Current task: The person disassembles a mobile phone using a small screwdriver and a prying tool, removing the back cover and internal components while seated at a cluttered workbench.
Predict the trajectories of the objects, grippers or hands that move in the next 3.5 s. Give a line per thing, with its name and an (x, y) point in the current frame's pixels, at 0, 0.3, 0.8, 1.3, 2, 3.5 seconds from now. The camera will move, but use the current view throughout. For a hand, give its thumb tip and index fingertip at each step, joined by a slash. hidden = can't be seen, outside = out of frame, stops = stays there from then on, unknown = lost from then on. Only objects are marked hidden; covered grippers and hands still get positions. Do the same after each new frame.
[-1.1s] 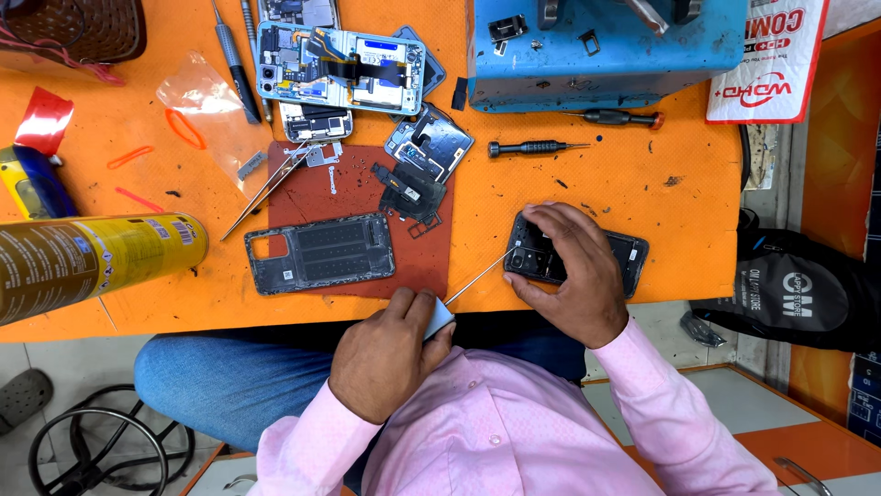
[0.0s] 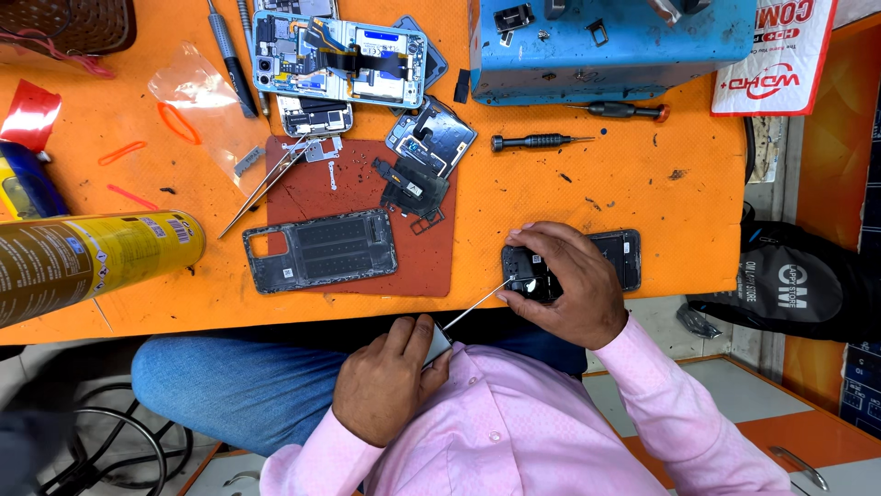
black phone with exposed battery: (571, 265) (569, 265) (569, 268) (576, 269) (576, 269) (559, 282)
grey rectangular tool with long thin metal rod: (435, 343) (434, 343) (441, 341) (487, 353) (519, 275) (558, 184)
left hand: (447, 359)/(423, 320) (447, 355)/(423, 317) (458, 352)/(432, 312) (498, 383)/(492, 327) (532, 301)/(513, 252) (429, 237)/(420, 205)
right hand: (504, 293)/(515, 234) (516, 285)/(528, 242) (580, 267)/(593, 245) (599, 332)/(597, 304) (744, 226)/(769, 209) (573, 300)/(550, 265)

